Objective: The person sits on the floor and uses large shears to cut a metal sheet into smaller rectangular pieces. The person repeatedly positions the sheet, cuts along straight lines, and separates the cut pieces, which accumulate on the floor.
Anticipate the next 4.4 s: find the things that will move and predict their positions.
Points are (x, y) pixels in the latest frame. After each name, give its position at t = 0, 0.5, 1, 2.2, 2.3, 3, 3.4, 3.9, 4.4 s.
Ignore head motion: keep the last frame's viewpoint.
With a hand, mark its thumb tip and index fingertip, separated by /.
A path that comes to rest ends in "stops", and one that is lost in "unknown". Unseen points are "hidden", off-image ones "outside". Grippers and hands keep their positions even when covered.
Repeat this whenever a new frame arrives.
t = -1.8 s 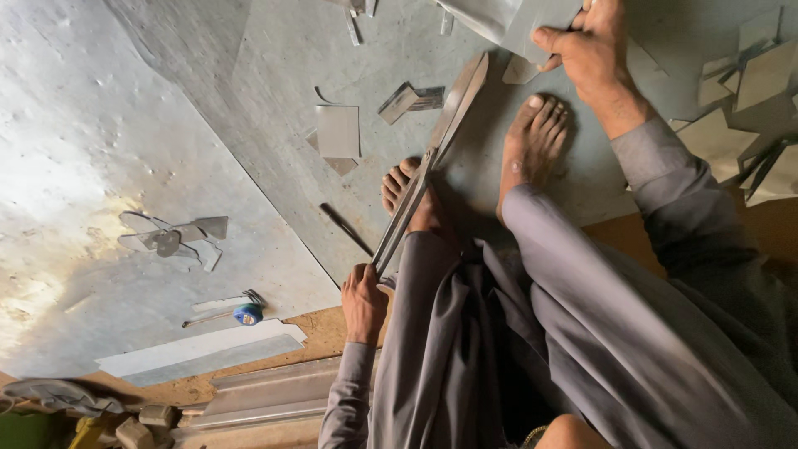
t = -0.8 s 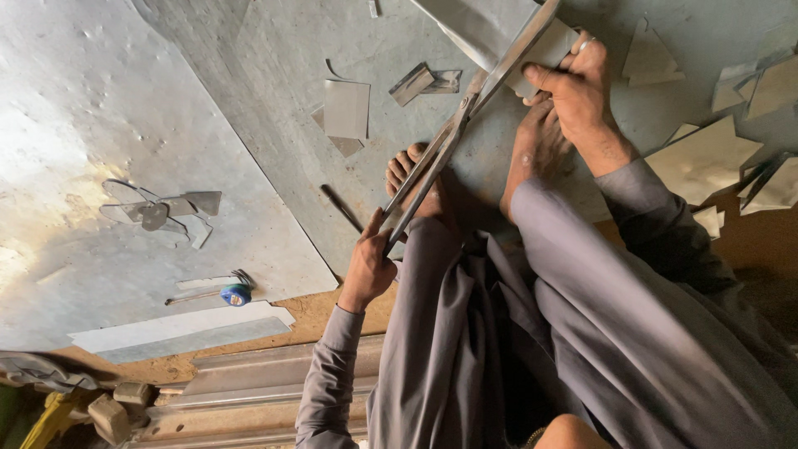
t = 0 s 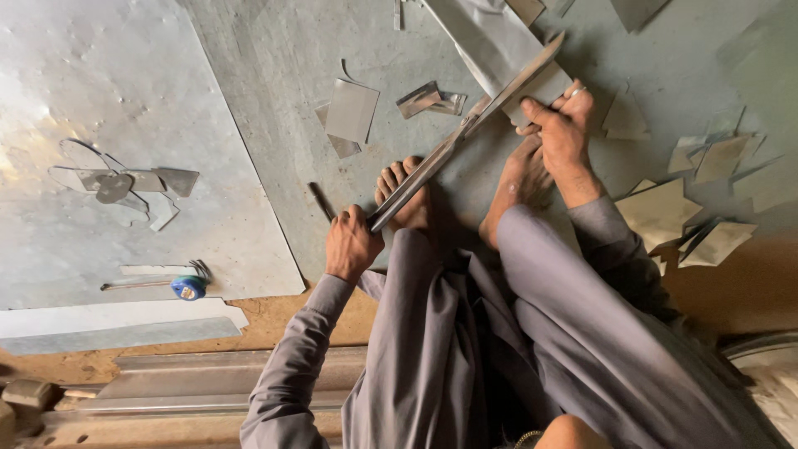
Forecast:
large metal shears: (466, 127) (471, 126) (475, 120) (476, 105) stops
long creased metal strip: (489, 40) (495, 33) (510, 17) (510, 17) (510, 17) (436, 25) (368, 55) (366, 60) (363, 62)
small rectangular metal template: (541, 95) (541, 99) (489, 139) (337, 158) (344, 159) (355, 162) (447, 108) (489, 89) (488, 89)
left hand: (371, 230)/(358, 220) (372, 223)/(359, 216) (415, 188)/(396, 175) (327, 158)/(329, 162) (333, 158)/(335, 163) (346, 159)/(344, 165) (434, 119)/(428, 108) (482, 119)/(485, 74) (477, 121)/(491, 81)
right hand: (527, 100)/(544, 88) (534, 103)/(552, 99) (486, 155)/(486, 139) (457, 157)/(451, 135) (485, 113)/(484, 98) (579, 30)/(585, 42) (501, 100)/(504, 100) (508, 107)/(516, 87) (512, 103)/(518, 79)

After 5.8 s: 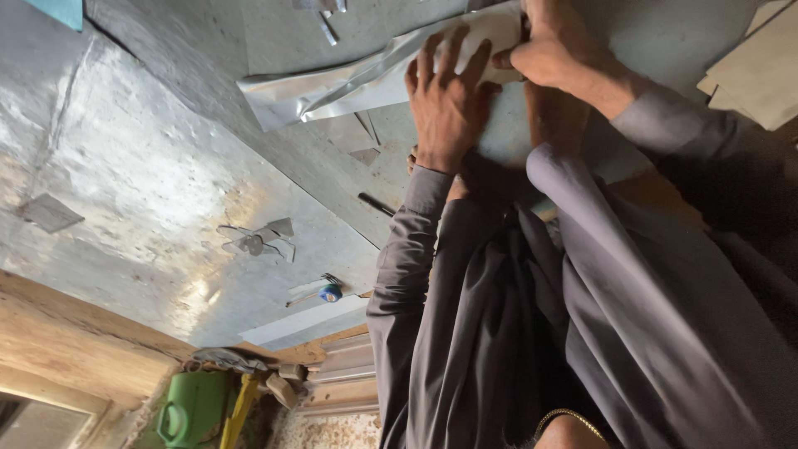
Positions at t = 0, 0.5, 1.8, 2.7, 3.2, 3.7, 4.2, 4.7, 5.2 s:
large metal shears: hidden (451, 90) (459, 105) (457, 103) (457, 99) (471, 84) (460, 92) (439, 111) (439, 111)
long creased metal strip: (380, 75) (376, 33) (401, 49) (388, 56) (351, 60) (303, 72) (233, 135) (233, 135) hidden
small rectangular metal template: (494, 45) (520, 6) (528, 25) (531, 22) (524, 20) (518, 24) (514, 42) (331, 144) (331, 144)
cut rectangular metal piece: hidden hidden hidden hidden hidden hidden hidden (363, 166) (289, 200)
left hand: (494, 88)/(488, 37) (416, 223)/(414, 199) (432, 226)/(435, 211) (424, 241)/(434, 218) (441, 212)/(417, 205) (440, 199)/(418, 200) (448, 203)/(414, 205) (381, 155)/(376, 151) (313, 191)/(302, 190)
right hand: (499, 56)/(510, 16) (528, 0)/outside (524, 35)/(533, 8) (528, 31)/outside (522, 31)/(537, 3) (516, 30)/(529, 5) (517, 58)/(536, 33) (449, 122)/(446, 89) unknown

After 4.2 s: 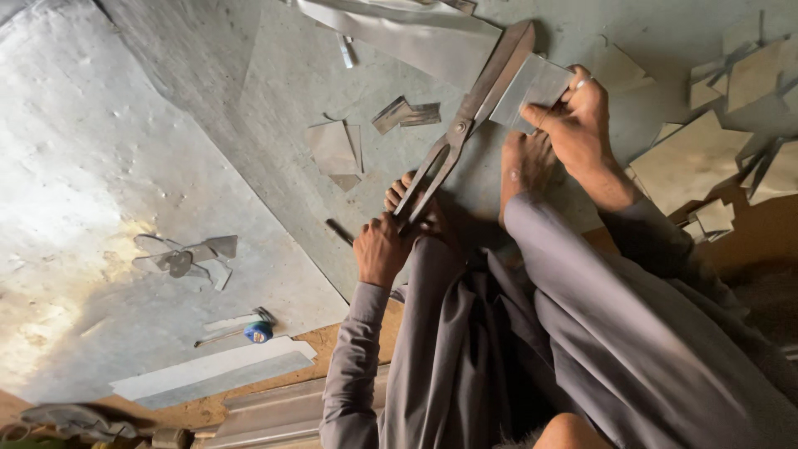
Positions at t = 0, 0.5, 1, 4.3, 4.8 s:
large metal shears: (460, 128) (458, 135) (458, 135) (425, 161) (424, 163)
small rectangular metal template: (532, 92) (336, 145) stops
cut rectangular metal piece: hidden (381, 169) (281, 192) (297, 195) (297, 195)
left hand: (425, 230)/(389, 228) (380, 169)/(375, 163) (291, 193)/(277, 191) (411, 214)/(405, 215) (411, 210)/(406, 214)
right hand: (523, 108)/(542, 92) (453, 150)/(457, 121) unknown

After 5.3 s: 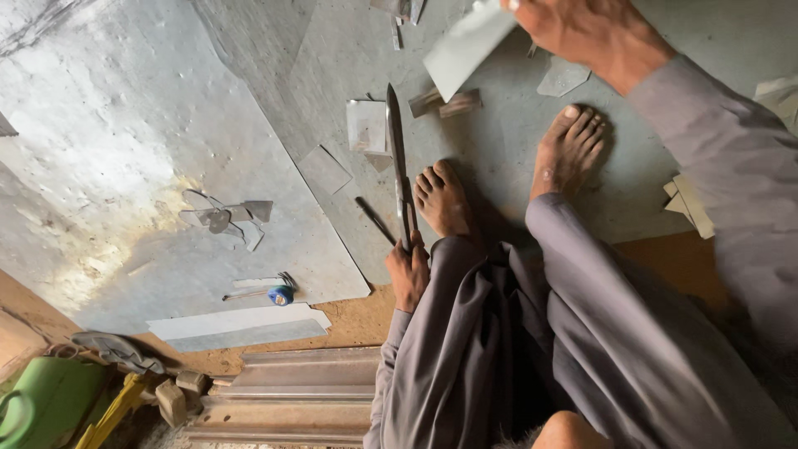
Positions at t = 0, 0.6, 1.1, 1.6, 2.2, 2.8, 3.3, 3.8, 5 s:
large metal shears: (403, 185) (449, 142) (453, 134) (449, 123) (427, 169) (445, 133) (473, 104) (468, 84) (468, 84)
long creased metal strip: hidden (499, 44) (496, 49) (494, 49) (526, 44) (538, 28) (512, 52) (505, 44) (417, 116)
small rectangular metal template: (367, 126) (367, 126) (367, 126) (367, 126) (367, 126) (367, 126) (367, 126) (377, 133) (494, 92)
left hand: (417, 233)/(421, 248) (441, 196)/(439, 197) (446, 174)/(438, 180) (442, 182)/(441, 181) (446, 223)/(435, 234) (471, 199)/(439, 201) (469, 175)/(445, 169) (387, 126)/(368, 125) (495, 131)/(481, 91)

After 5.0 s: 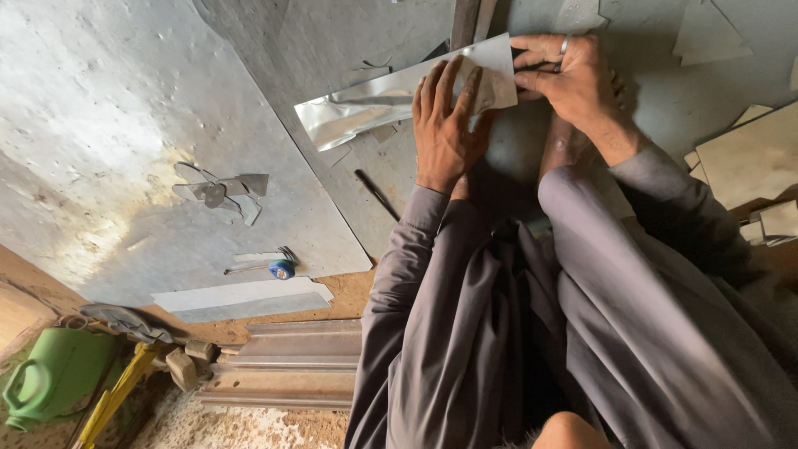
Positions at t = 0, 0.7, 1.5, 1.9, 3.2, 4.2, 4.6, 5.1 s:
large metal shears: (461, 44) (461, 44) (452, 86) (451, 117) (466, 98) (469, 90) (474, 81) (488, 55)
long creased metal strip: (405, 95) (403, 95) (492, 8) hidden (433, 39) (408, 43) (413, 30) (385, 50)
small rectangular metal template: (489, 75) (489, 71) (552, 7) hidden (517, 21) (493, 44) (510, 36) (498, 94)
left hand: (491, 111)/(476, 66) (494, 107)/(481, 66) (433, 236)/(430, 220) (437, 253)/(433, 227) (448, 244)/(449, 229) (434, 217)/(416, 225) (427, 216)/(416, 223) (446, 205)/(432, 192)
right hand: (518, 72)/(512, 41) (519, 76)/(516, 42) (552, 2)/outside unknown

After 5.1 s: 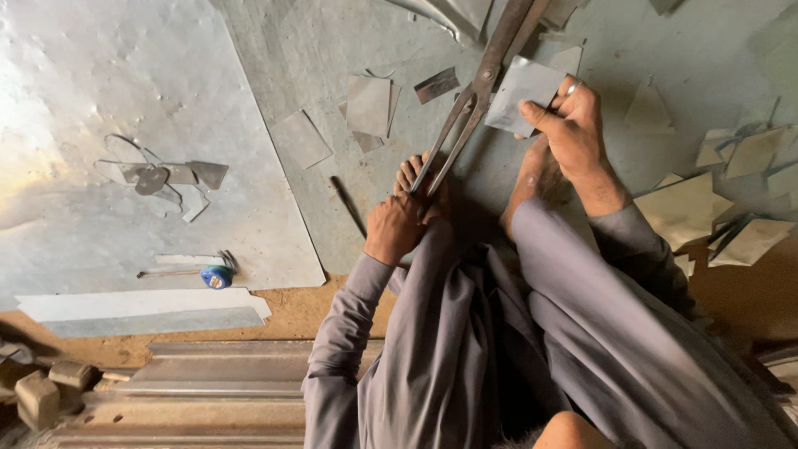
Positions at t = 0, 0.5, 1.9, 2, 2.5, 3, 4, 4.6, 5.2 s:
small rectangular metal template: (525, 96) (485, 150) (483, 153) (482, 152) (486, 144) (476, 144) (463, 134) (345, 139) (276, 158)
cut rectangular metal piece: hidden hidden (375, 95) (375, 95) (370, 101) (388, 99) (418, 134) (347, 140) (275, 158)
flat rectangular metal piece: (374, 106) (374, 106) (374, 106) (374, 106) (388, 99) (400, 107) (410, 139) (346, 144) (271, 159)
creased rectangular metal piece: (522, 99) (485, 148) (482, 151) (483, 150) (486, 143) (475, 143) (463, 134) (345, 139) (276, 158)
left hand: (421, 213)/(409, 199) (471, 152)/(474, 144) (422, 136)/(405, 126) (390, 116)/(353, 101) (366, 111)/(353, 108) (397, 117)/(371, 102) (434, 147)/(434, 136) (346, 153)/(337, 151) (317, 142)/(277, 144)
right hand: (522, 109)/(534, 102) (511, 142)/(499, 139) (484, 158)/(488, 148) (487, 156)/(490, 145) (488, 150)/(490, 136) (481, 149)/(481, 135) (470, 139)/(465, 130) (464, 160)/(462, 138) (500, 97)/(506, 79)

